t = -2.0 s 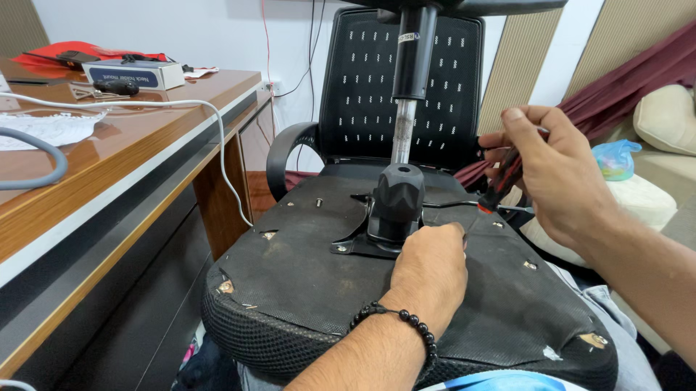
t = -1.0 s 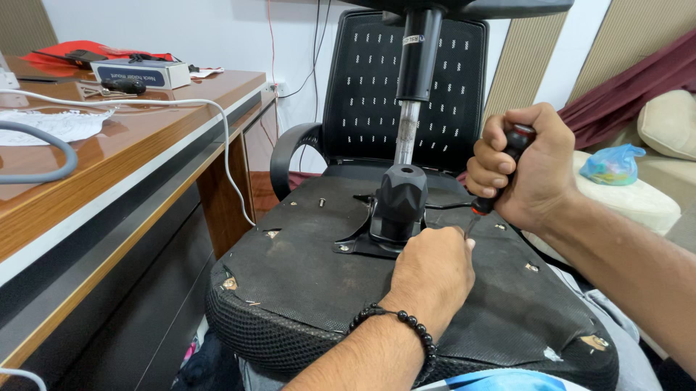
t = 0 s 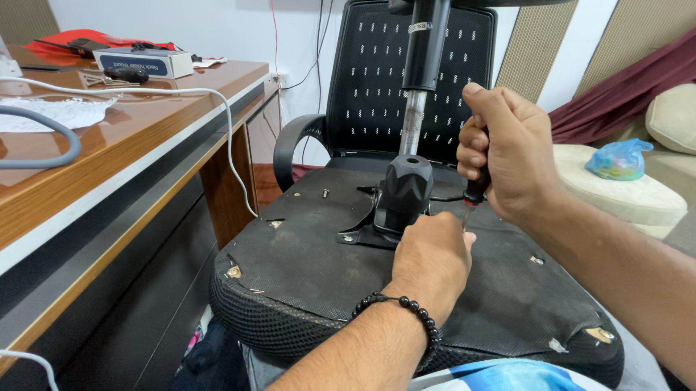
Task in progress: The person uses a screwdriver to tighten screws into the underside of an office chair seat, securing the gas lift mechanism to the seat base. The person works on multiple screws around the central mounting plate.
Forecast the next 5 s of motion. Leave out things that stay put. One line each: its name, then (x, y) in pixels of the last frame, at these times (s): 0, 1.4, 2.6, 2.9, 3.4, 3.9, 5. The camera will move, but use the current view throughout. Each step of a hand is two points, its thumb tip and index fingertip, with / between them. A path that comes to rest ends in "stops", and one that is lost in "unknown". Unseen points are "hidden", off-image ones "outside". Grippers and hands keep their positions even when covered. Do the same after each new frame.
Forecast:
red and black screwdriver: (476, 179) (485, 176) (500, 177) (499, 179) (495, 178) (485, 172) (473, 172)
right hand: (474, 87)/(486, 123) (478, 85)/(494, 120) (502, 88)/(537, 128) (503, 91)/(536, 131) (495, 91)/(521, 133) (488, 90)/(482, 125) (458, 87)/(469, 123)

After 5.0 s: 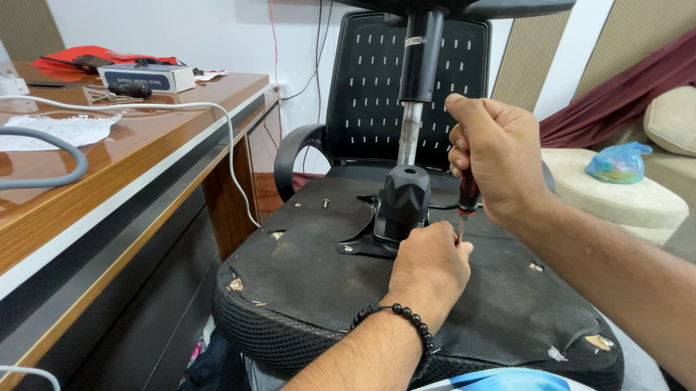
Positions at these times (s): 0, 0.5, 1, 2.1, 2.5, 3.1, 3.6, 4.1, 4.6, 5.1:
red and black screwdriver: (470, 182) (477, 184) (486, 182) (484, 186) (470, 185) (479, 180) (478, 184) (499, 189) (492, 182) (480, 200)
right hand: (453, 100)/(465, 135) (478, 77)/(516, 132) (482, 80)/(521, 128) (488, 100)/(490, 131) (458, 113)/(467, 141) (482, 104)/(479, 130) (464, 85)/(476, 131) (531, 61)/(538, 126) (490, 84)/(494, 119) (472, 128)/(491, 131)

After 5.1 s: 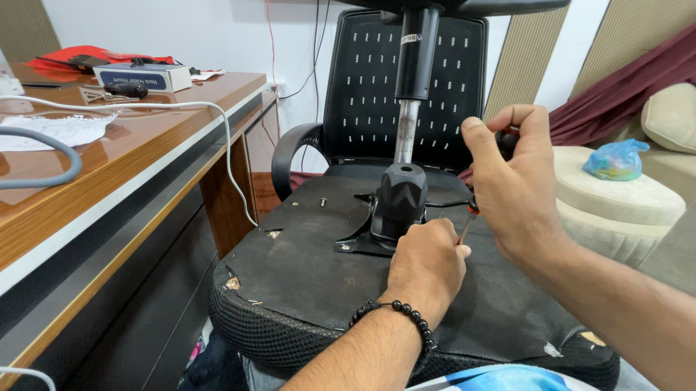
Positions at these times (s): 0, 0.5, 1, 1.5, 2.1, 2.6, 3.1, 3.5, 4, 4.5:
red and black screwdriver: (480, 198) (484, 185) (489, 182) (486, 179) (477, 181) (473, 177) (485, 180) (487, 178) (471, 183) (489, 184)
left hand: (470, 249)/(452, 257) (469, 253)/(456, 252) (468, 249)/(458, 255) (467, 244)/(457, 254) (457, 255)/(452, 249) (459, 254)/(451, 251) (457, 253)/(454, 253) (456, 253)/(453, 250) (459, 256)/(454, 253) (463, 254)/(453, 253)
right hand: (472, 124)/(491, 128) (497, 101)/(487, 140) (496, 113)/(502, 140) (500, 100)/(496, 137) (487, 104)/(483, 141) (492, 97)/(467, 138) (500, 101)/(489, 134) (501, 103)/(493, 135) (474, 103)/(475, 127) (552, 89)/(502, 137)

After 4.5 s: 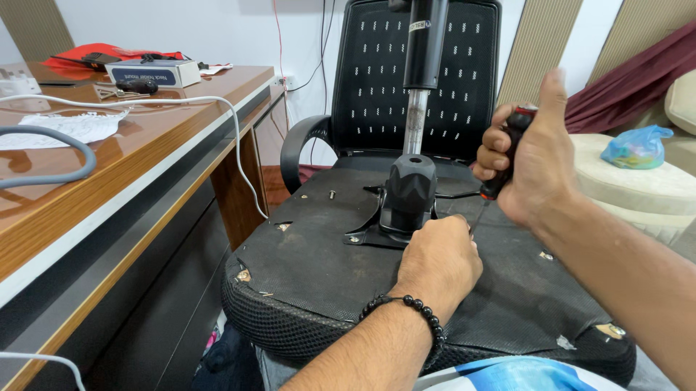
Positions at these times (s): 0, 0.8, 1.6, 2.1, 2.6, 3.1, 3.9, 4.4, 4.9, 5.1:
red and black screwdriver: (499, 174) (493, 170) (505, 178) (494, 177) (487, 167) (473, 169) (486, 166) (496, 166) (479, 166) (468, 165)
left hand: (473, 245)/(463, 244) (474, 245)/(463, 246) (475, 242)/(467, 245) (474, 240)/(464, 247) (469, 242)/(460, 244) (460, 244)/(454, 240) (459, 246)/(456, 239) (463, 255)/(457, 238) (464, 236)/(458, 236) (462, 245)/(455, 242)
right hand: (563, 74)/(512, 126) (526, 88)/(491, 121) (569, 90)/(539, 124) (545, 110)/(501, 132) (526, 84)/(476, 117) (490, 83)/(472, 108) (515, 77)/(491, 112) (513, 82)/(504, 117) (488, 78)/(477, 109) (473, 88)/(458, 103)

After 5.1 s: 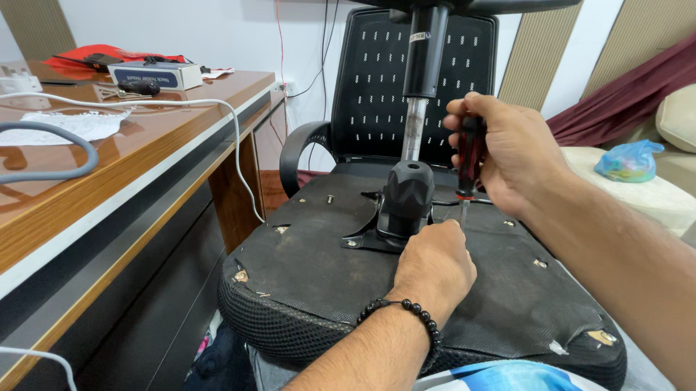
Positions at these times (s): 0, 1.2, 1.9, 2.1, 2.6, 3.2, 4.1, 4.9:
red and black screwdriver: (468, 174) (477, 181) (479, 183) (475, 181) (490, 173) (483, 176) stops
left hand: (460, 253)/(453, 250) (475, 244)/(458, 252) (470, 245)/(457, 253) (467, 249)/(457, 250) (462, 255)/(456, 246) (464, 252)/(458, 242) stops
right hand: (474, 99)/(458, 113) (487, 93)/(486, 125) (485, 100)/(485, 136) (482, 96)/(481, 135) (519, 92)/(495, 135) (514, 92)/(484, 138) (511, 93)/(481, 135) (520, 96)/(475, 136)

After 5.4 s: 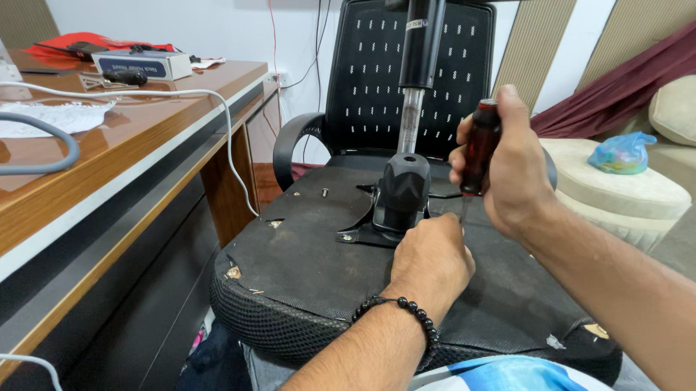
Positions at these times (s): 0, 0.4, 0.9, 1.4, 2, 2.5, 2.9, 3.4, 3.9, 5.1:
red and black screwdriver: (474, 169) (483, 172) (478, 168) (473, 169) (472, 169) (468, 165) (474, 166) (488, 172) (491, 166) (481, 171)
right hand: (513, 90)/(470, 131) (515, 91)/(478, 150) (510, 88)/(473, 132) (500, 87)/(475, 119) (493, 89)/(466, 138) (500, 83)/(460, 129) (501, 82)/(466, 143) (505, 93)/(486, 150) (512, 85)/(492, 140) (497, 86)/(484, 127)

